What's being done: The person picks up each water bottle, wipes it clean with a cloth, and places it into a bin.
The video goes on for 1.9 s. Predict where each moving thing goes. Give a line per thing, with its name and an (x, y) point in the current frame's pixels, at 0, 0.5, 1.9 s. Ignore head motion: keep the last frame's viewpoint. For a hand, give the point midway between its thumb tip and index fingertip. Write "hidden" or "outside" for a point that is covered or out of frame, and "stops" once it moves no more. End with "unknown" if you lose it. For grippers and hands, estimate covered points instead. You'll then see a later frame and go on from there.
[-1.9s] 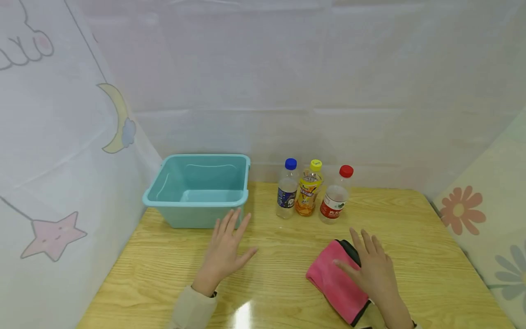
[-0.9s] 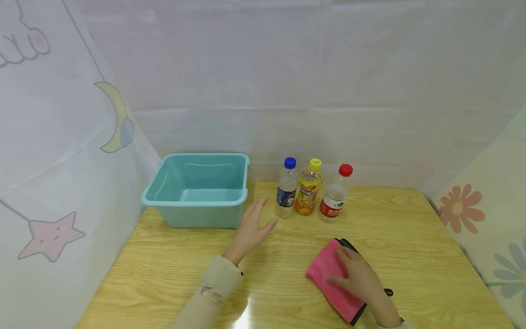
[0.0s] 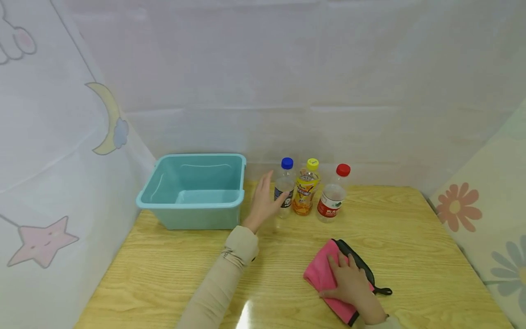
clear bottle with blue cap: (284, 188) hidden (284, 202)
pink cloth with black trim: (337, 280) (337, 276) (334, 258)
right hand: (329, 277) (331, 274) (341, 251)

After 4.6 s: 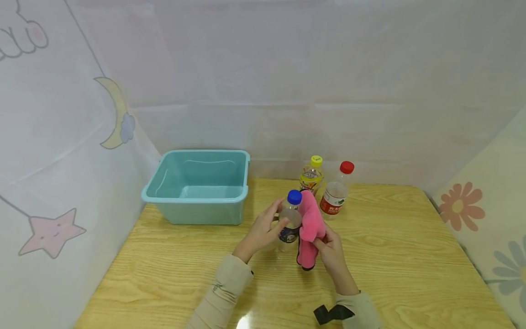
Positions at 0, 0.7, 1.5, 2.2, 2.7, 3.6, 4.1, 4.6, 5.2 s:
pink cloth with black trim: (310, 228) (308, 232) (304, 240) (312, 234) (314, 229) (308, 233) (305, 240) (305, 242) (310, 241)
right hand: (315, 229) (312, 235) (308, 240) (318, 235) (320, 230) (314, 234) (309, 241) (309, 243) (315, 242)

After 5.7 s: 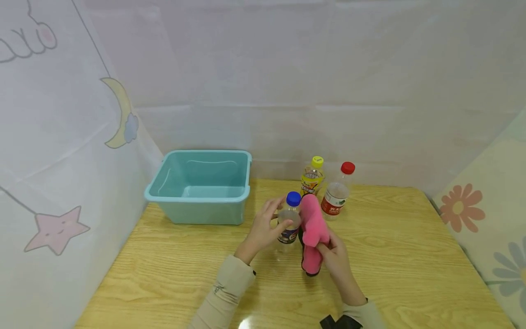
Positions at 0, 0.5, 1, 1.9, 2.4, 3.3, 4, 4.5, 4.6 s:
pink cloth with black trim: (313, 233) (312, 227) (309, 228) (305, 239) (305, 241) (312, 238) (310, 226) (301, 230) (302, 230)
right hand: (322, 233) (319, 228) (314, 228) (310, 237) (310, 237) (327, 234) (324, 222) (312, 222) (310, 221)

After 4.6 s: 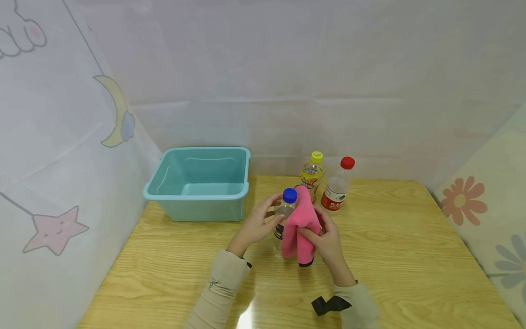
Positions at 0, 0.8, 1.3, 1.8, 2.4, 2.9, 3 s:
pink cloth with black trim: (302, 227) (301, 231) (299, 239) (303, 239) (312, 228) (313, 223) (313, 223)
right hand: (310, 217) (310, 221) (307, 229) (314, 229) (325, 223) (326, 217) (325, 216)

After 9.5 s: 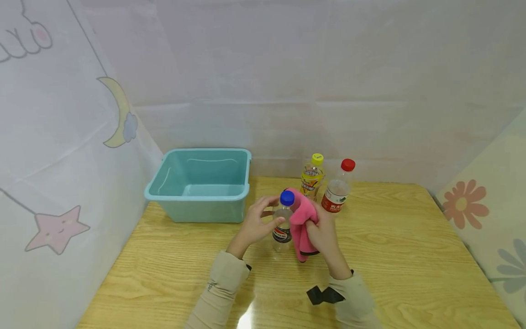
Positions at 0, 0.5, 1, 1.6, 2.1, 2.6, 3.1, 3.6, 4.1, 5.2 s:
pink cloth with black trim: (302, 224) (302, 230) (299, 239) (299, 246) (299, 247) (304, 245) (307, 236) (310, 230) (304, 229) (302, 234)
right hand: (312, 212) (312, 218) (308, 224) (306, 232) (306, 232) (313, 228) (320, 222) (320, 216) (311, 210) (310, 219)

